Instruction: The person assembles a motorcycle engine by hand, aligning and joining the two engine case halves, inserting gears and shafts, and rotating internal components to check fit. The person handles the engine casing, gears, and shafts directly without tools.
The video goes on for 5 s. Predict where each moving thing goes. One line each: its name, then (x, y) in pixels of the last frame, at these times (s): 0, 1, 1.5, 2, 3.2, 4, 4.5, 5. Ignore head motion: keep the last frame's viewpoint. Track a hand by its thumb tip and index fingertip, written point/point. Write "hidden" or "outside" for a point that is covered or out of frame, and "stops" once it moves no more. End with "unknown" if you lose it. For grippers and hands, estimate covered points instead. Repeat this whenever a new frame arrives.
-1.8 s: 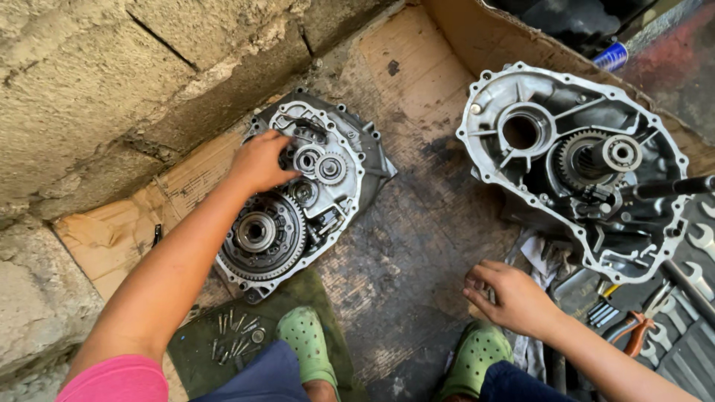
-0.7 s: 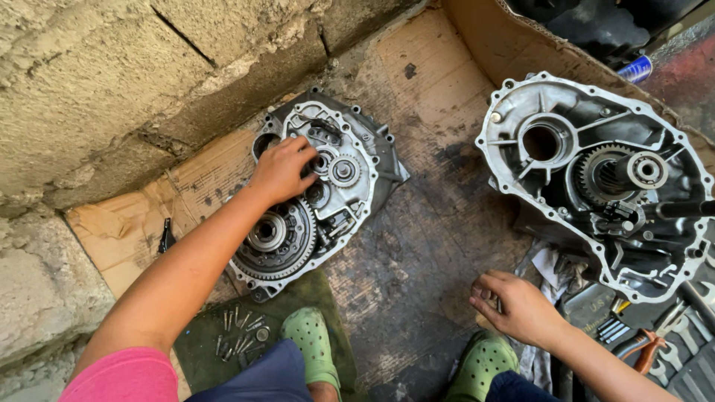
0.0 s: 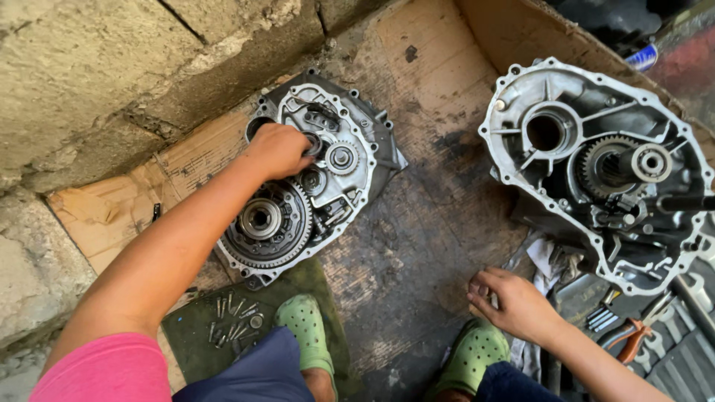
round steel ball bearing: (312, 146) (185, 242) outside (214, 389) stops
black mesh-covered seat: hidden hidden hidden hidden outside outside outside (407, 389)
left hand: (311, 163)/(298, 158) (181, 257)/(187, 260) outside outside outside outside outside outside
right hand: (470, 299)/(474, 291) (432, 261)/(433, 250) (364, 204)/(364, 191) (298, 186)/(307, 169) (307, 182)/(315, 163) (316, 175)/(323, 155) (305, 170)/(314, 155) (636, 42)/(645, 9)

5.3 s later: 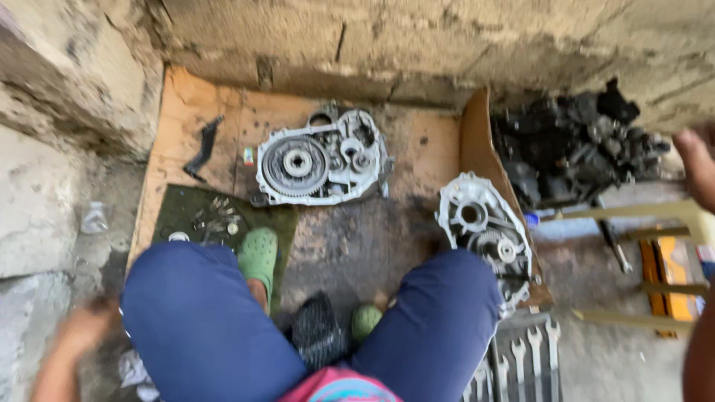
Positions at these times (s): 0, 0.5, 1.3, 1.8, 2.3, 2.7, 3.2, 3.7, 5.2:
black mesh-covered seat: (316, 329) (316, 329) (317, 368) (309, 346) stops
left hand: (130, 291)/(125, 292) (298, 97)/(278, 81) (286, 131)/(273, 117) (255, 141)/(238, 124) (283, 153)/(269, 135) (289, 170)/(275, 153) (343, 142)/(329, 122) (350, 141)/(338, 126) (354, 122)/(335, 109)
right hand: (644, 144)/(656, 138) (447, 101)/(454, 95) (296, 363)/(296, 363) (310, 277)/(314, 269) (406, 185)/(414, 166) (422, 199)/(425, 176) (429, 177)/(432, 163) (412, 175)/(412, 160) (361, 170)/(371, 170)

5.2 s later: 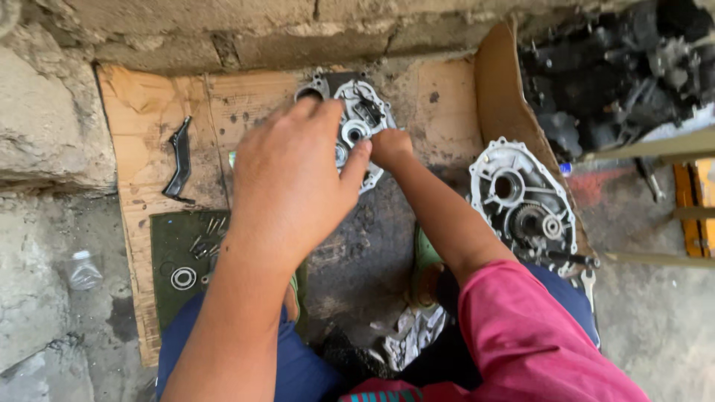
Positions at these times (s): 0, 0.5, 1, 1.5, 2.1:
left hand: (364, 144)/(332, 124) (361, 147)/(330, 125) (359, 174)/(330, 139) (359, 172)/(337, 138) (361, 169)/(340, 140)
right hand: (363, 149)/(375, 145) (361, 143)/(380, 138) (377, 149)/(374, 154) (389, 153)/(377, 156) (389, 159)/(382, 149)

